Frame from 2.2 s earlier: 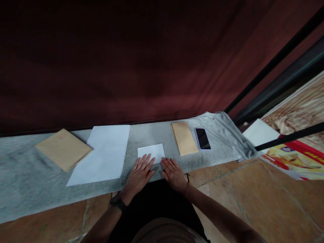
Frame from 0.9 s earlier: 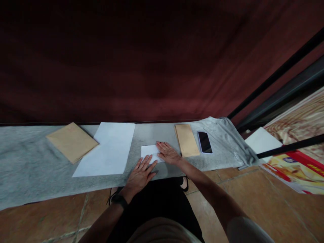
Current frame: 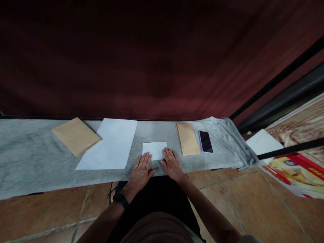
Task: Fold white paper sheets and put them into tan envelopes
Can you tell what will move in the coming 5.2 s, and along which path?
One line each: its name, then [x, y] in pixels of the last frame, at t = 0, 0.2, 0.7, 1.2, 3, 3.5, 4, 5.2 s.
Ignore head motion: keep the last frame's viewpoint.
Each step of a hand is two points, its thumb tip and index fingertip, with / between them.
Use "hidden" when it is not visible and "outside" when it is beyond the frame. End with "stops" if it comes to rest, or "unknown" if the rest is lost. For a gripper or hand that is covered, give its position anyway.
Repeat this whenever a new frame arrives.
folded white paper: [155, 151] [155, 150] [155, 151] [155, 149] [155, 151] [162, 146] [157, 152] [157, 153]
left hand: [155, 170]/[152, 156] [158, 170]/[158, 157] [159, 172]/[158, 157] [154, 159]/[154, 148] [147, 155]/[145, 149] [152, 148]/[149, 145] unknown
right hand: [161, 163]/[162, 151] [160, 167]/[158, 156] [161, 167]/[161, 155] [158, 158]/[158, 149] [160, 167]/[163, 155] [164, 148]/[159, 145] [169, 155]/[170, 148] [160, 164]/[162, 153]

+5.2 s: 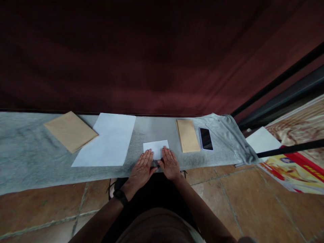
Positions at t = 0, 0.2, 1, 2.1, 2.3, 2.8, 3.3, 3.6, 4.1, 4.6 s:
left hand: [155, 167]/[154, 154] [152, 167]/[149, 154] [152, 156]/[148, 145] [156, 171]/[155, 155] [156, 171]/[155, 155] [153, 166]/[151, 152] [154, 155]/[151, 144] [151, 155]/[150, 144] [150, 155]/[147, 143] [159, 165]/[158, 153]
right hand: [159, 161]/[162, 150] [162, 161]/[165, 150] [157, 152]/[159, 142] [158, 154]/[158, 145] [161, 153]/[162, 143] [157, 156]/[158, 146] [161, 153]/[164, 143] [153, 153]/[154, 143] [163, 151]/[166, 141] [163, 151]/[167, 142]

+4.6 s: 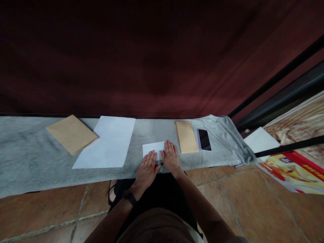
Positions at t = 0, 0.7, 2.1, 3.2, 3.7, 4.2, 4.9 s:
folded white paper: [155, 150] [156, 151] [156, 149] [157, 153] [157, 152] [157, 152] [156, 136]
left hand: [158, 166]/[157, 154] [144, 164]/[152, 158] [155, 156]/[153, 147] [150, 158]/[148, 147] [158, 167]/[158, 155] [149, 156]/[151, 149] [147, 143]/[149, 141]
right hand: [162, 152]/[166, 143] [166, 152]/[166, 145] [154, 158]/[152, 147] [165, 154]/[168, 145] [159, 162]/[161, 151] [166, 152]/[164, 145] [168, 141]/[163, 140]

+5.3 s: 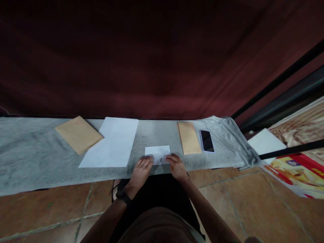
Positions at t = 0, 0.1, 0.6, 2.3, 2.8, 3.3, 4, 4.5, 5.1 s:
folded white paper: [158, 155] [158, 155] [155, 152] [142, 154] [147, 156] [153, 158] [154, 158] [155, 158] [154, 153]
tan envelope: [79, 135] [79, 135] [79, 135] hidden [108, 157] [125, 151] [127, 149] [120, 150] [120, 149]
left hand: [148, 166]/[154, 163] [148, 167]/[156, 160] [154, 162]/[151, 151] unknown
right hand: [172, 164]/[164, 161] [170, 163]/[163, 158] [159, 159]/[160, 149] [151, 161]/[153, 150] unknown

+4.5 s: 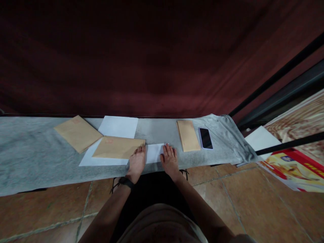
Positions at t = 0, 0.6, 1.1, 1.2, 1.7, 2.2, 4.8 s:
tan envelope: [119, 148] [119, 148] [119, 148] [119, 148] [118, 148] [135, 152] [162, 177]
left hand: [141, 153]/[144, 149] [161, 165]/[158, 154] [141, 157]/[140, 151] [139, 155]/[138, 152] [139, 157]/[134, 147] [144, 166]/[138, 139] [156, 185]/[167, 169]
right hand: [162, 156]/[163, 147] [176, 147]/[179, 140] [159, 157]/[159, 147] [155, 155]/[154, 147] [144, 148]/[141, 148] [151, 153]/[153, 153] unknown

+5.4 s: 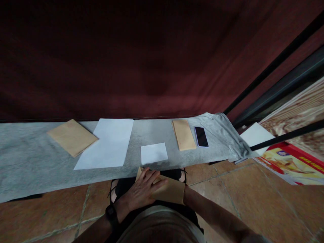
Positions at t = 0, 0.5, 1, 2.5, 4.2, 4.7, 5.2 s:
folded white paper: [154, 153] [157, 150] [155, 152] [162, 156] [170, 157] hidden hidden
tan envelope: [161, 188] [132, 167] [124, 167] [134, 163] [149, 159] [151, 146] [152, 142]
left hand: [154, 197]/[166, 181] [130, 176]/[132, 157] [124, 176]/[121, 157] [134, 174]/[132, 152] [147, 167]/[150, 149] [150, 159]/[150, 158] [150, 150]/[150, 148]
right hand: [148, 187]/[149, 170] [166, 153]/[164, 154] [161, 152]/[166, 149] [165, 154]/[165, 158] [164, 157]/[165, 161] [162, 156]/[162, 154] unknown

